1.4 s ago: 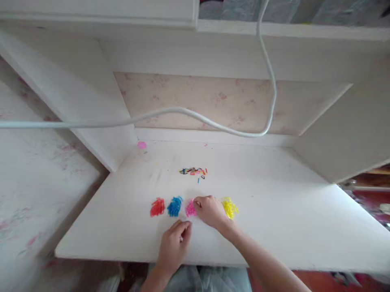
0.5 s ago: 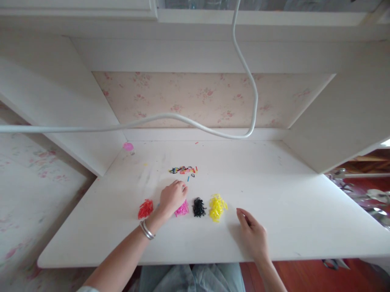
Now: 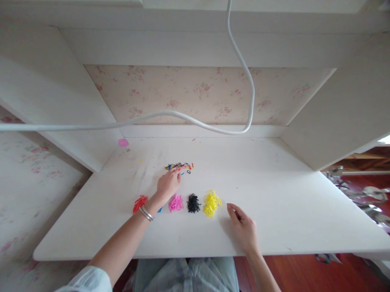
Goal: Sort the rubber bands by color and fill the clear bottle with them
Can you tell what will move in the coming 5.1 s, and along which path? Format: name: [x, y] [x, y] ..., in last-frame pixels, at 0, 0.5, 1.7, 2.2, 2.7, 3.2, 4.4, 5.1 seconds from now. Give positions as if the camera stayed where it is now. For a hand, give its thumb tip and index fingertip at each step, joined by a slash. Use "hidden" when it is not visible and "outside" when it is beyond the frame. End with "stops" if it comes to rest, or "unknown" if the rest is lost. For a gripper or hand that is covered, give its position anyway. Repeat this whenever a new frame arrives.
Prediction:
blue rubber band: [182, 174] [155, 196] hidden hidden hidden hidden hidden hidden
black rubber band: [189, 172] [189, 172] [188, 171] [193, 193] hidden hidden hidden hidden
left hand: [179, 175]/[180, 176] [154, 196]/[155, 200] [150, 220]/[154, 220] [152, 221]/[156, 219] [154, 217]/[158, 216] [168, 175]/[168, 176] [190, 195]/[188, 201] [165, 192]/[167, 195]
right hand: [229, 208]/[227, 207] [228, 208]/[226, 207] [187, 173]/[187, 174] [193, 193]/[192, 199] [207, 193]/[204, 194] [224, 198]/[222, 197] stops

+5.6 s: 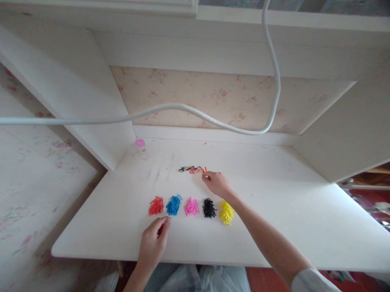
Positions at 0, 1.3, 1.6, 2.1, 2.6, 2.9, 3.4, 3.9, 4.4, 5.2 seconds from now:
black rubber band: hidden [181, 169] [194, 176] hidden hidden hidden hidden hidden hidden hidden
left hand: [169, 223]/[171, 221] [167, 224]/[171, 227] [169, 225]/[172, 226] [173, 226]/[174, 225] [173, 226]/[175, 225] [174, 222]/[176, 221] [180, 173]/[181, 174] [179, 170]/[179, 171] [176, 168]/[177, 169] [177, 171]/[178, 170]
right hand: [204, 176]/[201, 177] [183, 168]/[183, 171] [198, 176]/[195, 176] [218, 207]/[213, 206] [218, 213]/[215, 213] [229, 211]/[224, 211] [245, 207]/[242, 206] stops

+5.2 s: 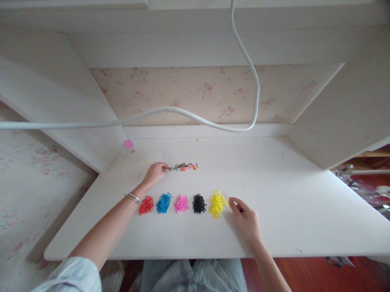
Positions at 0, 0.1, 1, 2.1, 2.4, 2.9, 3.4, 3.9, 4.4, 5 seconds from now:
black rubber band: [168, 169] [167, 168] [164, 166] [191, 199] stops
black rubber band: [169, 169] [168, 169] [162, 173] [162, 173] [162, 173] [162, 173] [161, 175] [190, 190] hidden hidden
left hand: [167, 170]/[169, 168] [167, 170]/[169, 169] [166, 166]/[166, 166] [188, 191]/[185, 198] [164, 187]/[166, 190] [139, 218]/[143, 220] [142, 219]/[145, 218] stops
right hand: [231, 201]/[229, 201] [231, 202]/[229, 201] [231, 203]/[228, 202] [232, 202]/[229, 202] [229, 201]/[227, 201] [171, 183]/[171, 181] [162, 175]/[163, 175] [189, 187]/[190, 190] [200, 196]/[199, 201] [196, 199]/[190, 201]

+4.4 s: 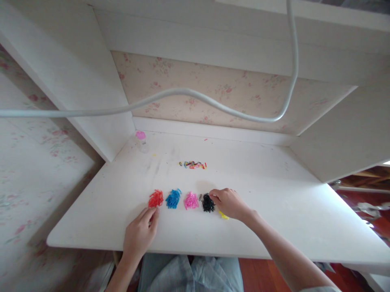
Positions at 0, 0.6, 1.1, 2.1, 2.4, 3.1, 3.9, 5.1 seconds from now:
red rubber band: [205, 165] [205, 165] [205, 165] [206, 166] [211, 168] [156, 192] [156, 188] [156, 188]
left hand: [158, 213]/[158, 211] [157, 213]/[158, 212] [157, 213]/[158, 212] [156, 213]/[158, 213] [156, 213]/[158, 212] [156, 214]/[157, 215] [158, 215]/[159, 213] [193, 189]/[194, 190]
right hand: [214, 195]/[211, 200] [209, 198]/[201, 199] [210, 165]/[207, 160] [208, 167]/[206, 167] [215, 168]/[213, 170] [161, 192]/[162, 197] [203, 173]/[203, 172] [244, 199]/[239, 199]

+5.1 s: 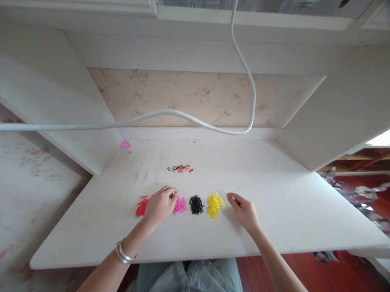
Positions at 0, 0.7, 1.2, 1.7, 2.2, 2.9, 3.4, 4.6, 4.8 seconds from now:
left hand: [177, 193]/[178, 193] [191, 171]/[190, 170] [190, 171]/[190, 171] [192, 170]/[192, 171] [159, 190]/[159, 190] [130, 213]/[131, 209] [129, 221]/[131, 217] stops
right hand: [229, 197]/[226, 197] [233, 196]/[229, 196] [233, 196]/[229, 197] [232, 197]/[229, 197] [229, 200]/[227, 199] [194, 176]/[194, 175] [194, 169]/[193, 172] [174, 175]/[173, 176] [173, 172]/[174, 173]

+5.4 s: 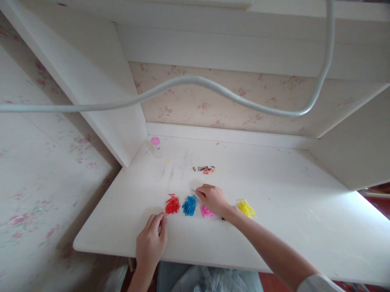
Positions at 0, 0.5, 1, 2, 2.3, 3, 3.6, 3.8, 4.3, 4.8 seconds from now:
blue rubber band: hidden hidden [203, 169] [200, 180] hidden hidden hidden hidden hidden hidden
yellow rubber band: hidden hidden hidden hidden hidden hidden [217, 168] [221, 169] [250, 201] hidden
left hand: [165, 219]/[165, 216] [169, 216]/[169, 213] [201, 177]/[199, 177] [198, 183]/[196, 184] [191, 205]/[190, 208] [183, 236]/[184, 231] [184, 233]/[185, 228] [184, 232]/[185, 228] [186, 233]/[185, 229] [199, 202]/[198, 202]
right hand: [199, 191]/[199, 197] [214, 200]/[209, 206] [267, 220]/[261, 218] [264, 218]/[257, 216] [245, 192]/[239, 193] [219, 171]/[216, 171] [218, 170]/[216, 171] [223, 170]/[220, 172] [256, 203]/[249, 204] [269, 210]/[263, 210]

